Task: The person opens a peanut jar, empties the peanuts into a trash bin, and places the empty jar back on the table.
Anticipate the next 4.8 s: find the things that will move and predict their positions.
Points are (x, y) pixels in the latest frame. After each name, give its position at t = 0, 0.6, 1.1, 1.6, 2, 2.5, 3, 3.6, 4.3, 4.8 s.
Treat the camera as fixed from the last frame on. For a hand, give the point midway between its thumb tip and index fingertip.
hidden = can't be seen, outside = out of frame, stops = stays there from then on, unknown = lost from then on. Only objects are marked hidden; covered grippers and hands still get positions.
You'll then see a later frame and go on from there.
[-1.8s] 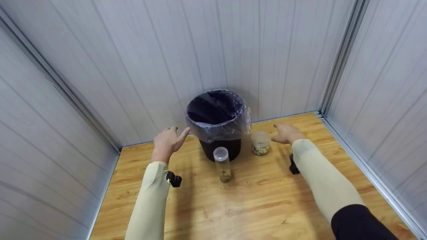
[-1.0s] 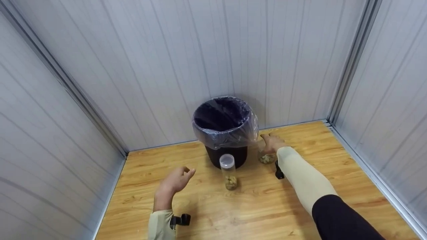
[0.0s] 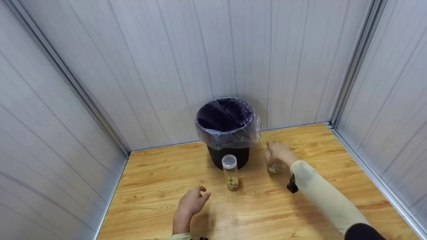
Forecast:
short wide clear plastic jar: (273, 164) (263, 185) (261, 192) (255, 190) (254, 194) (253, 194) (252, 194) (250, 194) (253, 197) (252, 198)
large translucent round lid: (270, 155) (262, 178) (262, 185) (267, 185) (268, 189) (265, 186) (265, 189) (263, 189) (265, 192) (266, 192)
left hand: (206, 191) (232, 203) (240, 194) (242, 186) (245, 189) (243, 190) (242, 191) (240, 192) (240, 194) (242, 196)
right hand: (266, 153) (257, 181) (256, 186) (256, 186) (257, 190) (260, 177) (258, 190) (258, 182) (262, 178) (258, 190)

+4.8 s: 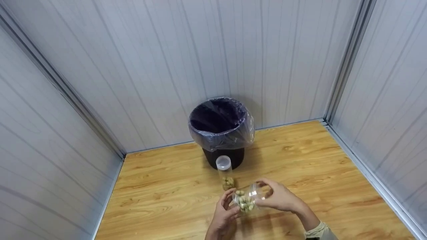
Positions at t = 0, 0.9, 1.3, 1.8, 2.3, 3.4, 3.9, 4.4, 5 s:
short wide clear plastic jar: (246, 199) (244, 198) (244, 201) (246, 204) (247, 207) (251, 208) (246, 201) (227, 170) (205, 134)
large translucent round lid: (259, 193) (279, 175) (295, 160) stops
left hand: (236, 196) (231, 196) (232, 197) (233, 201) (234, 203) (237, 205) (231, 201) (213, 173) (194, 137)
right hand: (252, 190) (273, 176) (290, 160) (288, 156) (289, 155) (236, 124) stops

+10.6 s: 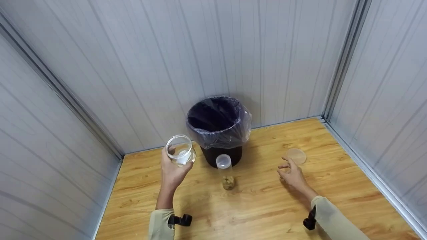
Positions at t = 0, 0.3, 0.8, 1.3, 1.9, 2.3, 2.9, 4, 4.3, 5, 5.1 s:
short wide clear plastic jar: (181, 151) (186, 153) (193, 166) (198, 177) (202, 180) stops
tall narrow clear plastic jar: (226, 175) (226, 175) (226, 175) (226, 175) (226, 175) (226, 175) (226, 175) (227, 178) (227, 177) (242, 178) (244, 177)
small translucent round lid: (223, 161) (223, 161) (223, 161) (223, 161) (223, 161) (223, 161) (223, 161) (221, 160) (223, 160) (254, 163) (258, 162)
left hand: (180, 152) (184, 156) (191, 167) (197, 177) (201, 181) (200, 184) (200, 203) (218, 213) (218, 211) (216, 192) (217, 191)
right hand: (277, 162) (279, 166) (280, 168) (281, 168) (281, 171) (282, 172) (249, 160) (216, 162) (218, 161) (245, 163) (249, 162)

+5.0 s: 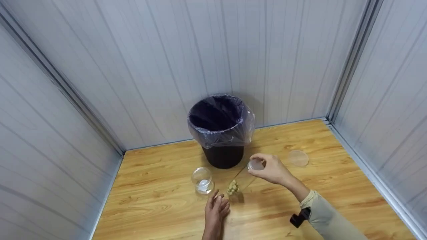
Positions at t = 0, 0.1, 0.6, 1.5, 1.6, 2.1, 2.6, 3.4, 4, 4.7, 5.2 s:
tall narrow clear plastic jar: (243, 179) (244, 178) (249, 175) (251, 175) (251, 177) (255, 180) (252, 181) (254, 182) (253, 184) (254, 185) (249, 185)
small translucent round lid: (256, 165) (259, 164) (268, 163) (273, 165) (274, 166) (280, 170) (277, 172) (278, 172) (277, 175) (279, 179) (293, 176)
left hand: (216, 192) (217, 191) (221, 184) (226, 180) (228, 180) (233, 183) (231, 185) (231, 187) (231, 188) (230, 190) (226, 190)
right hand: (246, 164) (250, 164) (262, 162) (268, 163) (270, 164) (274, 163) (272, 169) (273, 168) (278, 161) (275, 177) (290, 173)

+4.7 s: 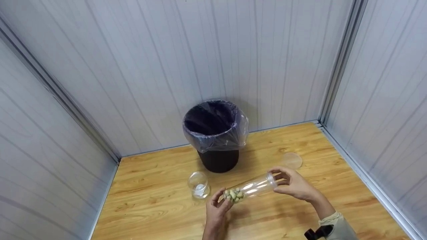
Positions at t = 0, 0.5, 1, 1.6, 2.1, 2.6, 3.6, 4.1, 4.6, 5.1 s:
tall narrow clear plastic jar: (250, 188) (244, 188) (244, 189) (244, 191) (246, 192) (246, 194) (235, 194) (222, 179) (210, 154) (200, 139)
small translucent round lid: (272, 180) (286, 177) (309, 175) stops
left hand: (226, 193) (221, 193) (221, 195) (221, 197) (223, 198) (222, 199) (214, 203) (203, 195) (191, 174) (184, 152)
right hand: (269, 179) (283, 175) (306, 174) (305, 170) (302, 171) (302, 162) (237, 129) (231, 127) stops

